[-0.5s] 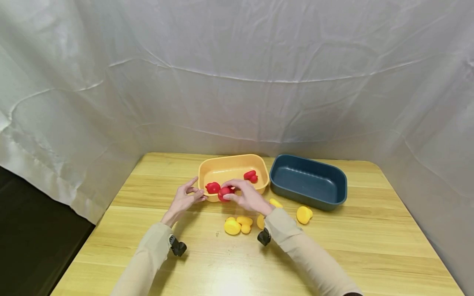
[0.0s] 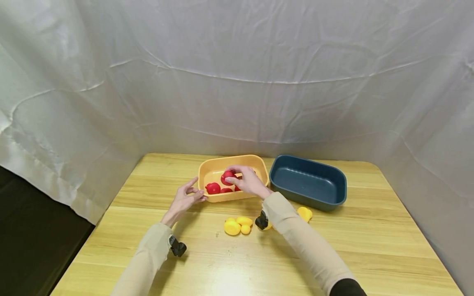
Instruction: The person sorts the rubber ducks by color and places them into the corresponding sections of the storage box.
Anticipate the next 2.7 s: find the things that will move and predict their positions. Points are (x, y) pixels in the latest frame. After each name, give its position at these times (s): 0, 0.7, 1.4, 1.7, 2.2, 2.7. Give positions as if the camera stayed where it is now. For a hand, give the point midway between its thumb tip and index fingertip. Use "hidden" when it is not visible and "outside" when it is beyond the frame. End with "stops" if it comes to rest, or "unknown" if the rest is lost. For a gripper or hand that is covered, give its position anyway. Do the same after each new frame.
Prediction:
red rubber duck: (228, 178) (227, 172) (214, 175) stops
right hand: (226, 177) (224, 171) (226, 167) (230, 169) (246, 175) (267, 182)

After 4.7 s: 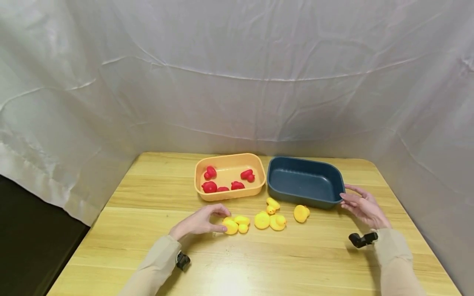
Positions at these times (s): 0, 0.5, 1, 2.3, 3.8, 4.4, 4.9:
yellow rubber duck: (230, 226) (230, 227) (228, 224) (236, 200) (271, 176) (282, 179) (284, 180)
left hand: (231, 223) (230, 224) (229, 221) (239, 201) (274, 175) (284, 177) (287, 178)

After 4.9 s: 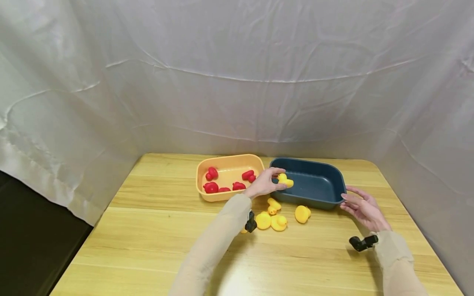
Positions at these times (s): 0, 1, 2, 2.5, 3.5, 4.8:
yellow rubber duck: (244, 230) (244, 230) (244, 230) (244, 224) (244, 222) (248, 200)
left hand: (288, 178) (261, 203) (246, 219) (245, 221) (245, 219) (248, 199)

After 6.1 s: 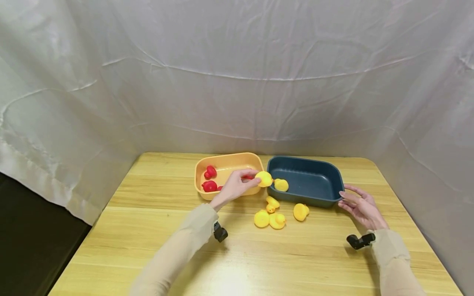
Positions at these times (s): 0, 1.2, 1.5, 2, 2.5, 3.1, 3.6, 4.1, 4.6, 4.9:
yellow rubber duck: (264, 178) (294, 180) (296, 179) (301, 179) (291, 172) stops
left hand: (262, 178) (291, 178) (295, 178) (299, 178) (297, 177) (284, 183) (268, 197) (261, 208) (261, 216) (260, 217)

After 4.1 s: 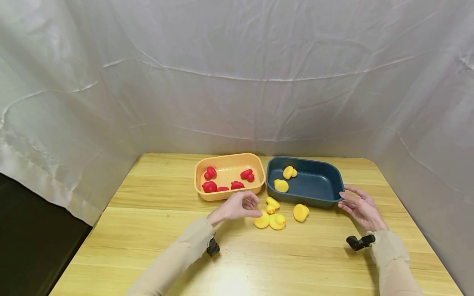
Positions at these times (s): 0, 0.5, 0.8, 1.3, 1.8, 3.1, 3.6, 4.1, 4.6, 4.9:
yellow rubber duck: (261, 220) (262, 219) (262, 220) (262, 220) (260, 219) (262, 193) (269, 187) (279, 184) (286, 183) (290, 183)
left hand: (261, 209) (261, 216) (260, 218) (260, 217) (260, 214) (263, 190) (270, 184) (280, 181) (287, 180) (292, 180)

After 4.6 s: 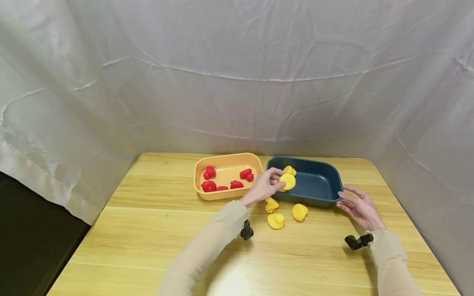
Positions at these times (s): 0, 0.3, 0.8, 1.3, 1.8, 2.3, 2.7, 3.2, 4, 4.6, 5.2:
yellow rubber duck: (287, 182) (292, 182) (316, 194) stops
left hand: (286, 180) (291, 179) (297, 180) (295, 182) (285, 187) (278, 196) (276, 206) (278, 216) (279, 221) stops

